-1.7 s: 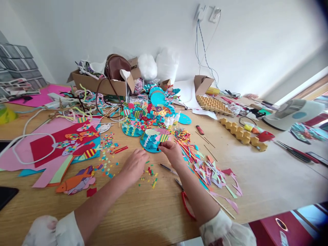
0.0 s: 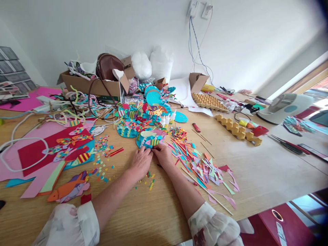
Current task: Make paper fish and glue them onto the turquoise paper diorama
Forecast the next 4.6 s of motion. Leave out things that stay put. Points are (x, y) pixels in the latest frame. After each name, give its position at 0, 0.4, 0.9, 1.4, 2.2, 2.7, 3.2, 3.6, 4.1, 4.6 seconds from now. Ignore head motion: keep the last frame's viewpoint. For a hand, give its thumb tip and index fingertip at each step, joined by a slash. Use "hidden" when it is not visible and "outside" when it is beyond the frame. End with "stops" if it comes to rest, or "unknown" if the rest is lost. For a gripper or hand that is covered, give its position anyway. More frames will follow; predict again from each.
left hand: (149, 156)/(153, 155) (149, 157)/(152, 156) (148, 156)/(152, 156) (145, 160)/(153, 156) (147, 157)/(152, 155) (147, 157)/(152, 155) (145, 158)/(152, 154) (142, 160)/(152, 155) (142, 161)/(152, 155) (146, 158)/(153, 154)

